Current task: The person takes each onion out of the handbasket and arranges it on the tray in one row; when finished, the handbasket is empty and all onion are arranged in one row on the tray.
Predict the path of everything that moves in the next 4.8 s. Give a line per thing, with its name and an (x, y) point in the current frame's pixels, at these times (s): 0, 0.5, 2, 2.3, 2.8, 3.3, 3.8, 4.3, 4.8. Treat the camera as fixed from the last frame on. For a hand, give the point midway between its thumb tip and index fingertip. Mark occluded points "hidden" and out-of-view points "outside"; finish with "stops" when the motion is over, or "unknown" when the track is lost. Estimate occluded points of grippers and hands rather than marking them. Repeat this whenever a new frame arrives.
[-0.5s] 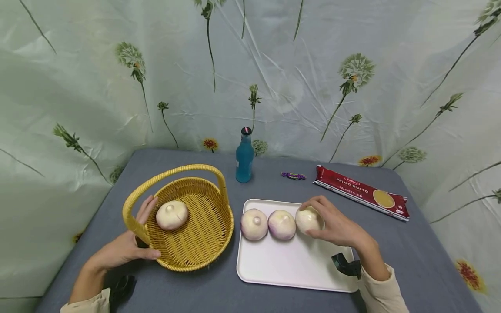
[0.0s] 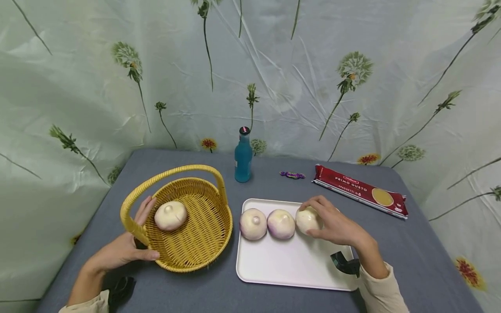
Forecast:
right hand: (301, 224) (302, 226) (301, 226) (301, 224) (292, 226) (279, 229) (258, 233) (235, 233) (213, 234)

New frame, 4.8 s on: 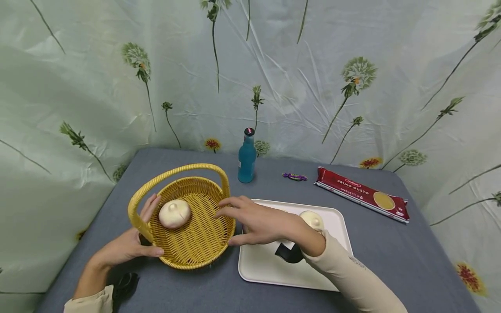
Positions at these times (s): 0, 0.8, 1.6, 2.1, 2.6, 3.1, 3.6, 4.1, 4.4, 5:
white onion with purple tinge: (175, 214) (175, 214) (175, 215) (175, 215) (175, 218) (178, 221) (179, 222) (183, 220) (188, 222) (192, 224)
right hand: (217, 232) (183, 225) (170, 219) (170, 214) (172, 220) (173, 224) (168, 222) (171, 218) (174, 218) (178, 228)

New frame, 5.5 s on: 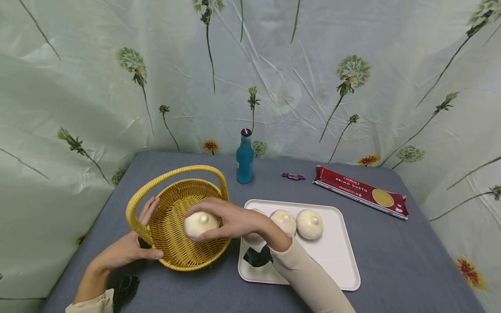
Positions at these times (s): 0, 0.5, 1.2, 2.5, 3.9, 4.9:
white onion with purple tinge: (201, 225) (215, 221) (242, 214) (281, 214) (323, 215) (332, 216)
right hand: (187, 229) (203, 227) (231, 219) (273, 217) (318, 216) (328, 216)

